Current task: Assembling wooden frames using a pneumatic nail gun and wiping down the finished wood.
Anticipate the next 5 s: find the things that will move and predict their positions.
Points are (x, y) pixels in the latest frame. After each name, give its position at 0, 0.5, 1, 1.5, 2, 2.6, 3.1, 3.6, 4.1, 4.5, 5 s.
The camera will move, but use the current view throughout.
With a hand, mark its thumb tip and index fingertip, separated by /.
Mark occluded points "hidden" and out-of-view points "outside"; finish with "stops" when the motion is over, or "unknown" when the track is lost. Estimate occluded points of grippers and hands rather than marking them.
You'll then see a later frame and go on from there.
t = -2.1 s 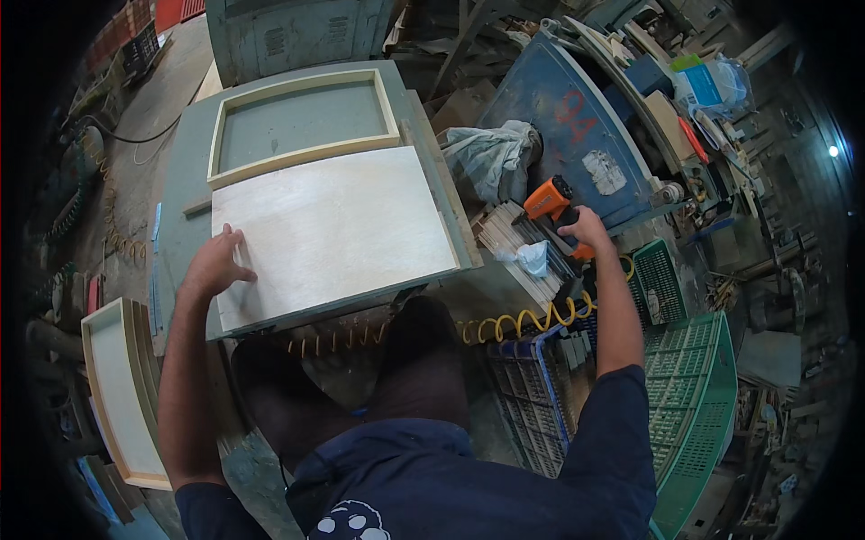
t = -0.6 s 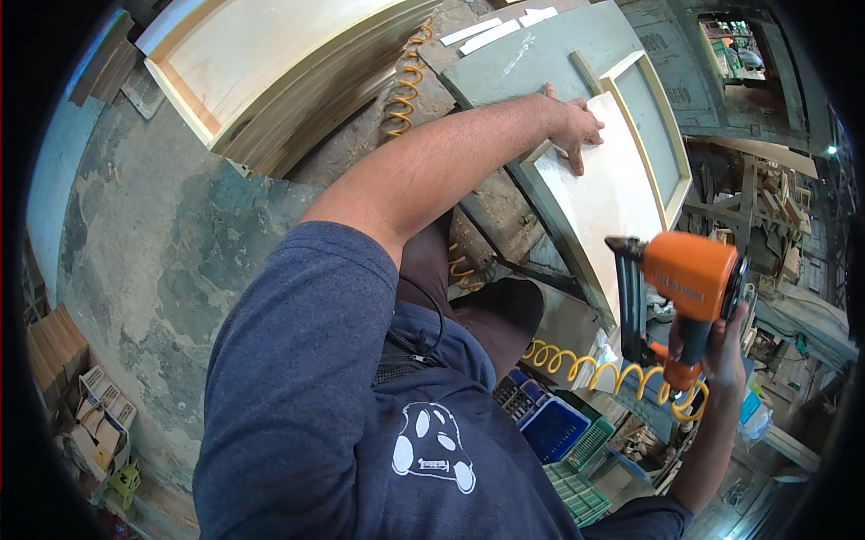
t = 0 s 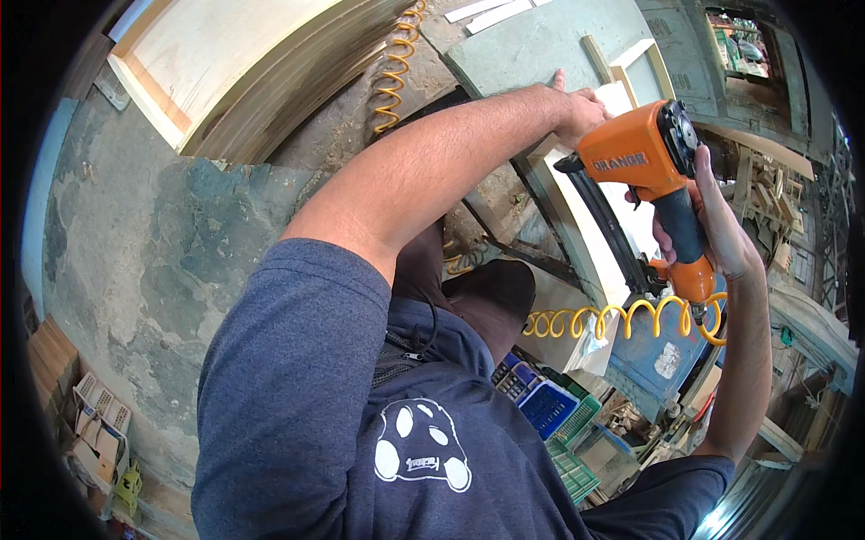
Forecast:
orange pneumatic nail gun: (649, 189) (643, 181) (642, 181) (643, 181) (642, 172) (673, 300) (670, 291) (665, 284) (663, 286) (665, 288) (652, 370)
wooden frame with plywood panel: (603, 216) (605, 217) (603, 213) (606, 212) (609, 199) (617, 192) (599, 174) (598, 169) (598, 164) (598, 160) (608, 199)
left hand: (581, 160)/(607, 138) (582, 145)/(603, 132) (586, 145)/(601, 129) (597, 146)/(602, 130) (585, 145)/(608, 131) (580, 196)/(605, 161) (583, 242)/(616, 194) unknown
right hand: (705, 145)/(642, 199) (695, 135)/(637, 192) (693, 133)/(637, 192) (693, 137)/(639, 192) (691, 132)/(642, 196) (717, 271)/(664, 300) (694, 265)/(655, 286) (685, 262)/(650, 280) (684, 262)/(649, 278) (686, 264)/(649, 282) (655, 367)/(632, 375)

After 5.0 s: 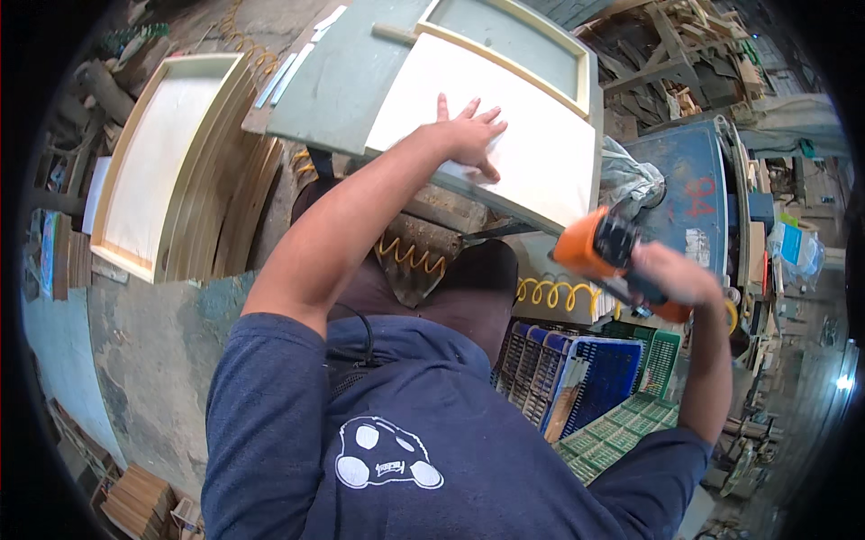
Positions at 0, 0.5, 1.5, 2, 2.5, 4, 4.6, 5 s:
orange pneumatic nail gun: (615, 261) (511, 329) (501, 340) (501, 340) (501, 340) (498, 328) (543, 395) (581, 363)
wooden frame with plywood panel: (493, 132) (514, 137) (514, 138) (483, 166) (539, 231) (531, 198) (515, 197) (519, 194)
left hand: (492, 183)/(501, 123) (482, 204)/(521, 179) (473, 203)/(510, 177) (406, 229)/(450, 203) (423, 220)/(470, 219) (435, 284)/(467, 216) (454, 257)/(449, 218) (459, 238)/(452, 221)
right hand: (626, 256)/(621, 282) (504, 356)/(521, 309) (560, 226)/(569, 224) (506, 271)/(497, 270) (454, 332)/(439, 316) (491, 370)/(520, 318) (545, 425)/(549, 379) (600, 388)/(585, 387)

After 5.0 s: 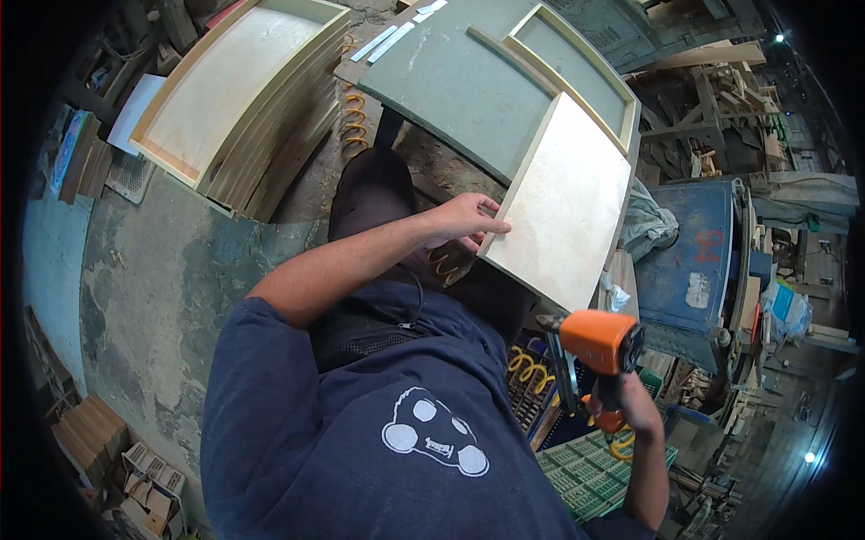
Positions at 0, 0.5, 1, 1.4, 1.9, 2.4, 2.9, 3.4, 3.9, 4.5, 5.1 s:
orange pneumatic nail gun: (595, 359) (567, 263) (556, 251) (555, 251) (553, 249) (590, 275) (615, 335) (618, 332) (630, 332) (605, 293) (603, 295)
wooden frame with plywood panel: (568, 200) (568, 183) (561, 177) (561, 177) (559, 176) (560, 188) (550, 204) (570, 205) (581, 211) (575, 203) (574, 203)
left hand: (507, 227)/(498, 213) (509, 231)/(508, 234) (509, 231)/(508, 233) (510, 230)/(509, 233) (510, 230)/(510, 233) (513, 231)/(508, 232) (467, 220)/(465, 221) (502, 249)/(495, 250) (512, 295)/(507, 291) (509, 273)/(538, 267) (507, 272)/(537, 267)
right hand: (611, 382)/(594, 382) (590, 245)/(582, 291) (577, 229)/(581, 284) (574, 227)/(585, 287) (574, 227)/(581, 286) (622, 258)/(599, 297) (647, 334)/(615, 358) (647, 335)/(617, 357) (654, 320)/(626, 356) (618, 284)/(609, 316) (614, 284)/(612, 322)

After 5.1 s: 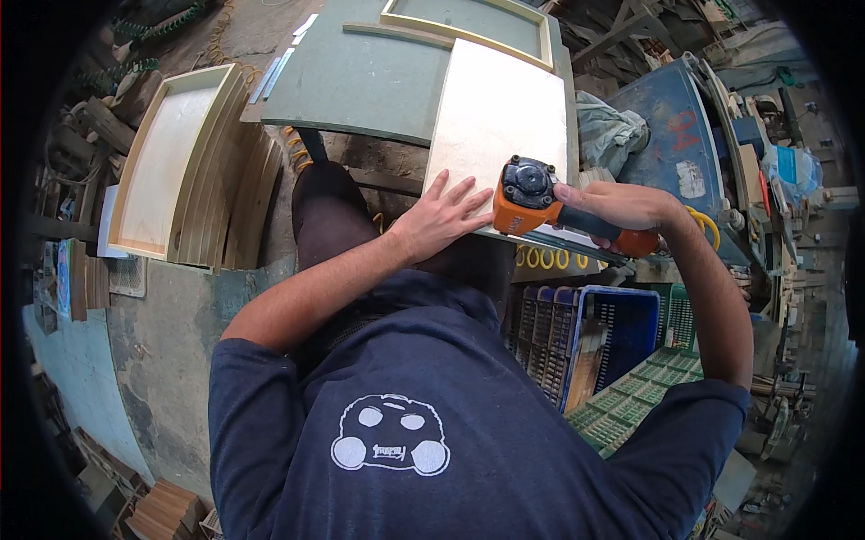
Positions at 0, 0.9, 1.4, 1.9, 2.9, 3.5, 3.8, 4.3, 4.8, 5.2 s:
orange pneumatic nail gun: (554, 209) (522, 318) (500, 294) (500, 298) (490, 291) stops
wooden frame with plywood panel: (497, 132) (508, 142) (508, 144) (512, 144) (503, 146) (505, 146) (505, 144) (499, 149) (470, 153) (411, 136)
left hand: (462, 227)/(491, 211) (471, 238)/(499, 212) (534, 247)/(559, 232) (532, 249)/(551, 238) (522, 247)/(559, 229) (524, 243)/(555, 229) (545, 247)/(558, 229) (535, 264)/(529, 277) (471, 241)/(473, 246) (357, 218)/(348, 212)
right hand: (554, 192)/(585, 237) (530, 353)/(531, 301) (470, 323)/(495, 285) (468, 320)/(495, 284) (464, 322)/(492, 273) (560, 238)/(544, 234) (555, 238)/(540, 234) (551, 239)/(540, 238) (502, 259)/(484, 254) (375, 240)/(362, 244)

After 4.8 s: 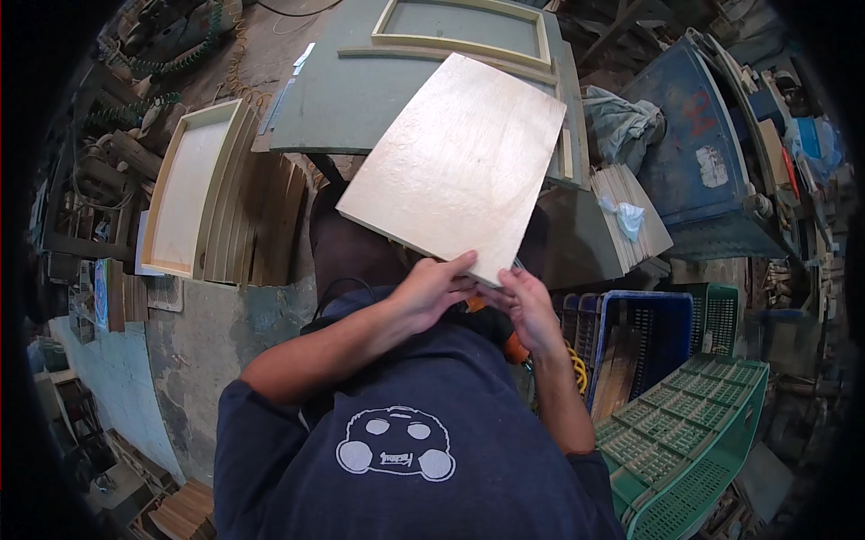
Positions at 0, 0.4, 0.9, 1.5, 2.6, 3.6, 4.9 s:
orange pneumatic nail gun: (497, 324) (497, 324) (477, 297) (511, 292) (358, 116) (495, 299) (493, 304)
wooden frame with plywood panel: (459, 162) (403, 152) (403, 139) (426, 121) (415, 127) (447, 119) (443, 114)
left hand: (470, 251)/(477, 256) (356, 235)/(353, 230) (353, 210)/(352, 203) (365, 159)/(369, 158) (372, 146)/(373, 150) (351, 150)/(357, 156) (359, 150)/(359, 157)
right hand: (504, 269)/(490, 264) (373, 255)/(365, 259) (471, 275)/(482, 246) (514, 333)/(526, 260) (343, 86)/(404, 110) (494, 341)/(503, 289) (450, 185)/(457, 171)

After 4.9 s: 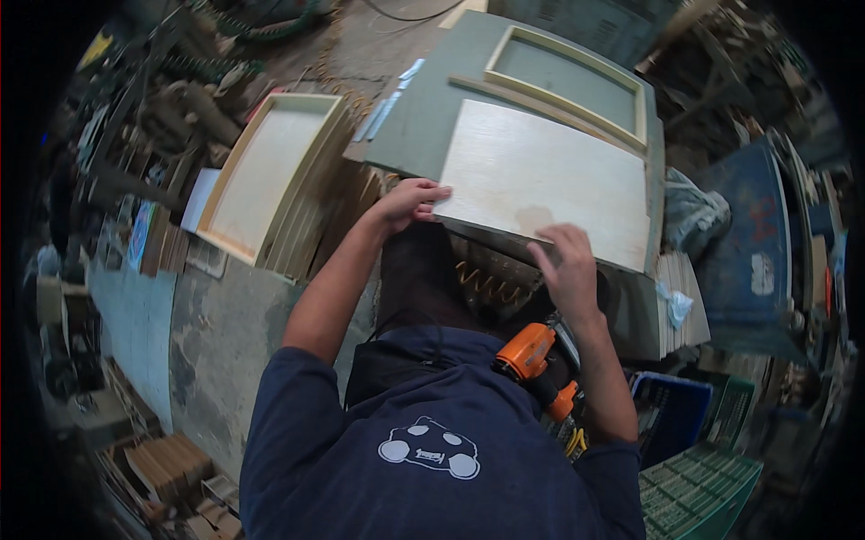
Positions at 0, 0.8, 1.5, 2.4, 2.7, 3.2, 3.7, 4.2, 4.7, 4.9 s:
orange pneumatic nail gun: (543, 367) (543, 367) (543, 367) (557, 338) (530, 258) (463, 177) (455, 170) stops
wooden frame with plywood panel: (543, 178) (533, 177) (526, 171) (516, 177) (506, 170) (519, 178) (516, 179) (518, 177) stops
left hand: (452, 188)/(449, 194) (459, 190)/(458, 195) (462, 187)/(458, 193) (470, 186)/(466, 194) (468, 185)/(464, 197) (471, 186)/(467, 194) stops
right hand: (538, 252)/(547, 241) (456, 231)/(459, 210) (465, 227)/(468, 205) (574, 381)/(580, 328) (568, 299)/(576, 289) (470, 137)/(513, 175) (460, 131)/(504, 167) (455, 129)/(504, 167) (451, 134)/(505, 168) (456, 134)/(511, 169)

